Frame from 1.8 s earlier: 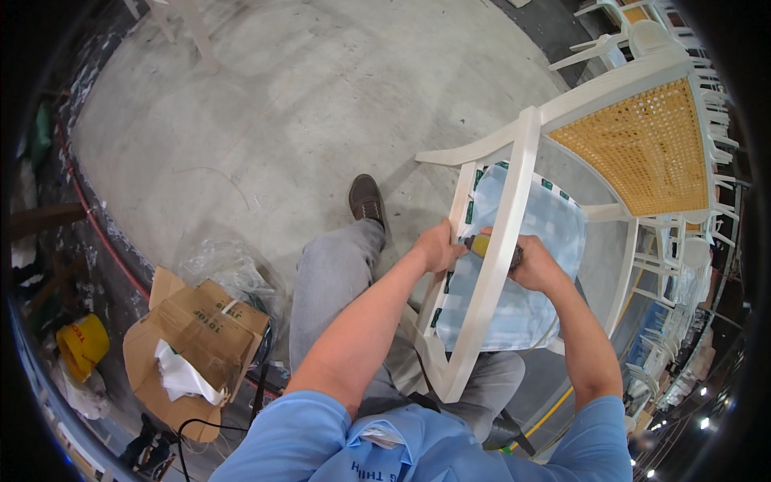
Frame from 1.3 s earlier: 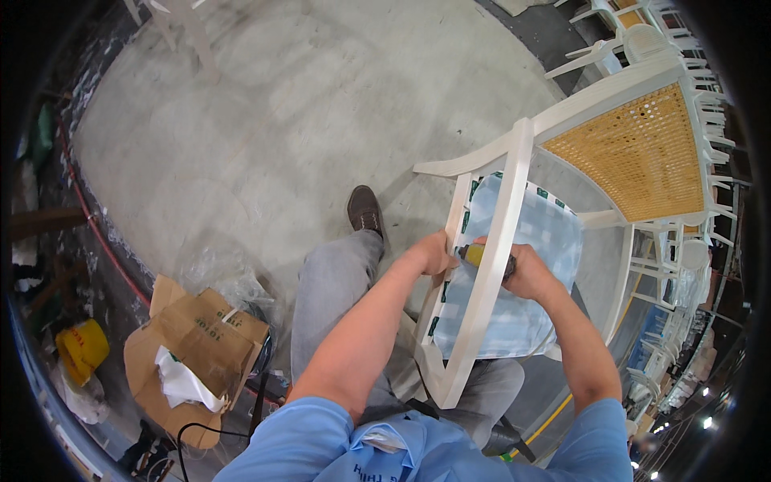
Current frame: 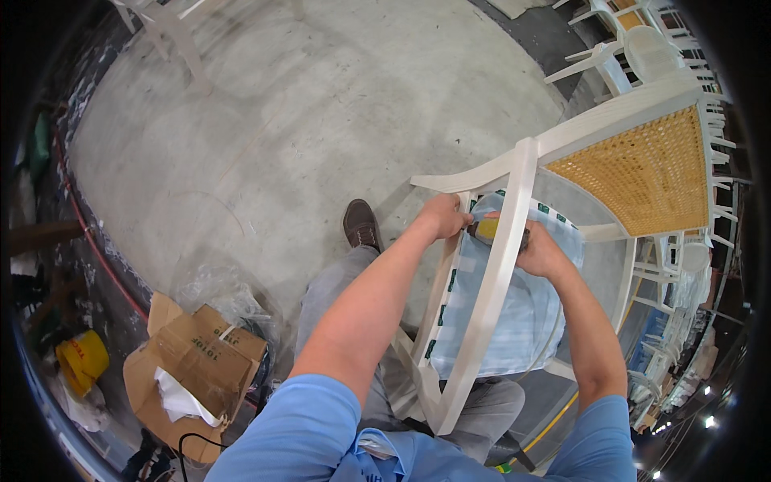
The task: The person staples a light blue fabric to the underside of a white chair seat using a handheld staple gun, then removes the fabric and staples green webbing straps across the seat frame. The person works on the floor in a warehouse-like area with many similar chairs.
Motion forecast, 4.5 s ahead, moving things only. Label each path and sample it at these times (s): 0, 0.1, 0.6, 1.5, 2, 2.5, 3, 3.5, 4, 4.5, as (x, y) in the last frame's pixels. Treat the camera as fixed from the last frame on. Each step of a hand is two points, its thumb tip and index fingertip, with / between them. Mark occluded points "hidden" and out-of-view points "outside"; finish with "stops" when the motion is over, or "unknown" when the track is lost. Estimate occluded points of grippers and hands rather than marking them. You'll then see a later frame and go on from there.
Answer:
white cane-back armchair with light blue fabric seat: (536, 253) (538, 252) (539, 248) (540, 246) (538, 248) (538, 246) (528, 236) (517, 248) (589, 305) (516, 252)
yellow pneumatic staple gun: (494, 231) (495, 231) (530, 222) (519, 219) (517, 220) (568, 350) (495, 298) (546, 341) (581, 329) (585, 280)
left hand: (470, 219)/(464, 209) (473, 219)/(459, 207) (479, 206)/(462, 204) (475, 198)/(467, 203) (467, 200)/(459, 201) (454, 278)/(449, 255) (438, 271)/(442, 246) (436, 307)/(425, 291) (552, 340)/(567, 326) (558, 234)/(556, 226)
right hand: (497, 255)/(491, 220) (499, 254)/(494, 219) (508, 229)/(510, 218) (501, 221)/(504, 209) (485, 216)/(493, 204) (549, 365)/(570, 332) (485, 322)/(491, 284) (533, 351)/(537, 338) (580, 318)/(574, 315) (583, 264)/(579, 266)

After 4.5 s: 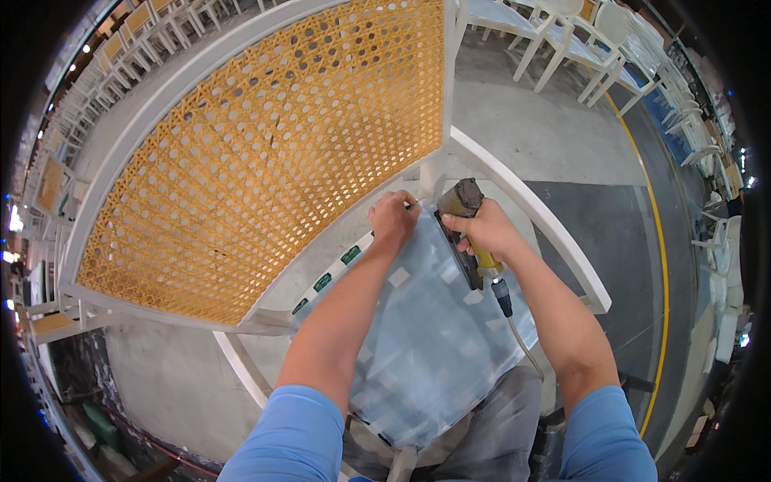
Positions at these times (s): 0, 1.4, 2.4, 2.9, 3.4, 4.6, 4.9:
white cane-back armchair with light blue fabric seat: (392, 271) (334, 309) (373, 275) (367, 278) (366, 279) (375, 274) (381, 271)
yellow pneumatic staple gun: (467, 225) (442, 214) (423, 290) (432, 295) (356, 318) (317, 317) (312, 314)
left hand: (418, 208)/(411, 203) (306, 384)/(311, 370) (301, 316)/(297, 312) (352, 333)/(311, 313) (338, 333)/(306, 312) (328, 334)/(297, 311) (327, 332)/(300, 309)
right hand: (441, 220)/(448, 221) (416, 204)/(426, 203) (397, 292)/(400, 283) (405, 296)/(413, 290) (329, 324)/(342, 319) (293, 324)/(306, 313) (288, 325)/(304, 303)

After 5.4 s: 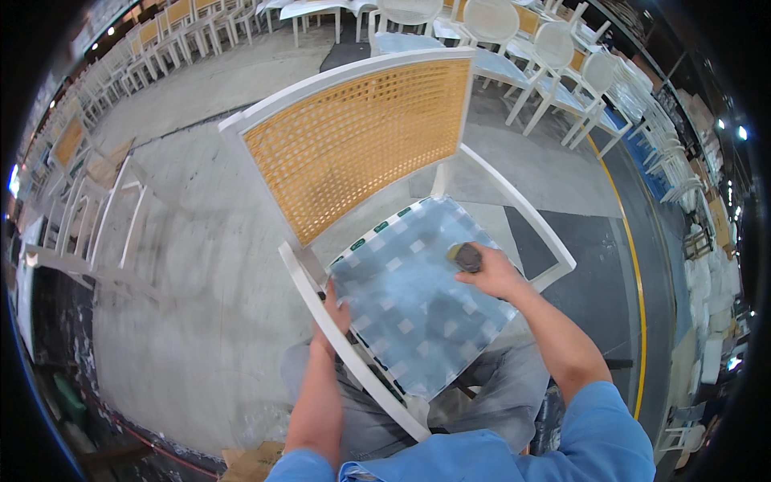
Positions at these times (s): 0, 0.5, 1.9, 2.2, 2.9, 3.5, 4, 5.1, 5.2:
white cane-back armchair with light blue fabric seat: (398, 253) (421, 242) (399, 264) (403, 261) (432, 263) (436, 276) (428, 249) (404, 197) (409, 201)
yellow pneumatic staple gun: (466, 258) (508, 244) (445, 210) (501, 212) (626, 390) (557, 411) (578, 411) stops
left hand: (344, 303)/(329, 282) (423, 259)/(416, 244) (419, 211)/(411, 218) (409, 209)/(406, 215) (391, 293)/(394, 275) (409, 400)/(413, 387) (320, 38)/(302, 24) (277, 71)/(254, 102) (280, 74)/(259, 105)
right hand: (458, 279)/(465, 251) (485, 245)/(489, 246) (427, 208)/(432, 209) (491, 220)/(496, 215) (631, 371)/(625, 372) (571, 404)/(577, 404) (519, 324)/(511, 319) (507, 291)/(487, 298) (510, 291)/(488, 297)

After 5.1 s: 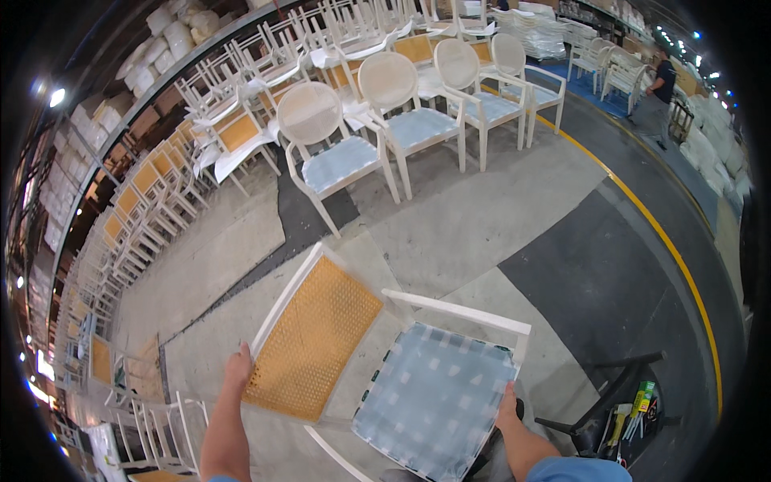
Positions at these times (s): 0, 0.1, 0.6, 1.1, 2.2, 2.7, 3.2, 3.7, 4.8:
white cane-back armchair with light blue fabric seat: (392, 376) (396, 377) (398, 388) (484, 300) (664, 142) (681, 138) (684, 135) (688, 152) (661, 115)
left hand: (245, 338)/(246, 357) (249, 338)/(250, 356) (241, 357)/(249, 379) (199, 370)/(217, 383) (533, 95)/(524, 97) (573, 90)/(570, 92) (601, 82)/(604, 87) (641, 95)/(640, 105) (620, 82)/(617, 91)
right hand: (512, 378)/(502, 383) (514, 377)/(502, 383) (533, 386)/(505, 387) (612, 322)/(587, 312) (738, 234)/(731, 224) unknown

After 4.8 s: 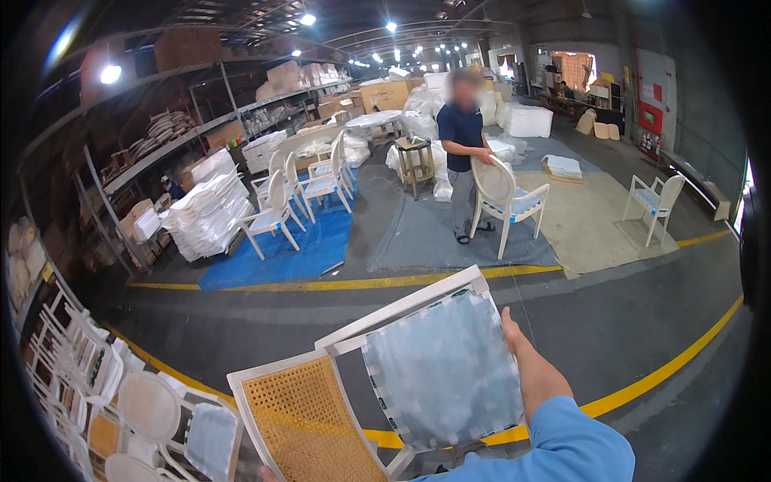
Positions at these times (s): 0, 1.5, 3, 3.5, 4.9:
white cane-back armchair with light blue fabric seat: (398, 386) (379, 254) (287, 392) (250, 413) (268, 441)
left hand: (263, 465)/(277, 463) (311, 271)/(316, 287) (193, 434)/outside (148, 428)/(156, 448) (221, 437)/(211, 433)
right hand: (503, 304)/(498, 320) (453, 212)/(442, 222) (370, 382)/(357, 397) (358, 403)/(346, 410) (338, 437)/(352, 444)

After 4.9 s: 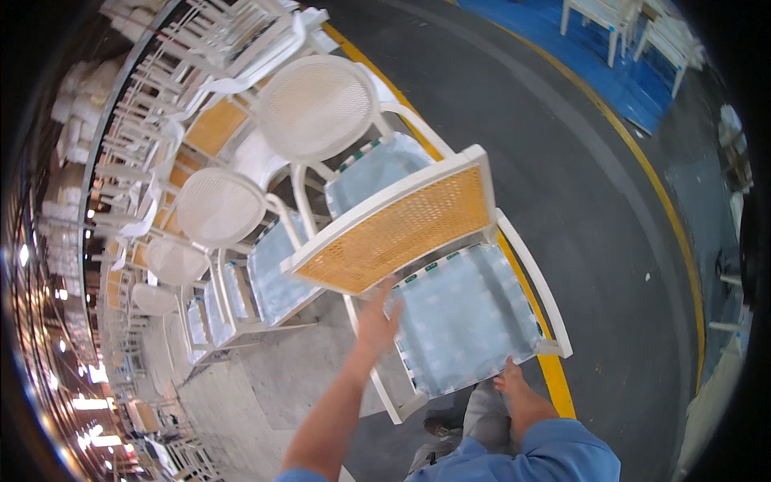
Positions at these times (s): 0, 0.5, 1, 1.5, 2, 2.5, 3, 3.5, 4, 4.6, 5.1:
white cane-back armchair with light blue fabric seat: (440, 283) (412, 319) (412, 319) hidden hidden hidden hidden hidden hidden hidden hidden
white cane-back armchair frame without seat: (181, 460) (181, 460) (181, 460) (181, 460) (181, 460) (181, 460) (181, 460) (184, 471) (176, 476) outside outside
left hand: (402, 301)/(390, 276) outside outside outside (231, 474)/(236, 472) (208, 467)/(213, 464) outside outside outside outside (188, 476)/(191, 473)
right hand: (505, 354)/(502, 362) (398, 375)/(414, 352) (334, 438)/(333, 423) (225, 386)/(229, 376) (198, 397)/(203, 393) (172, 402)/(177, 396) (173, 434)/(176, 431) (188, 445)/(194, 446) (189, 445)/(193, 444) (187, 456)/(190, 454) outside/(225, 481)

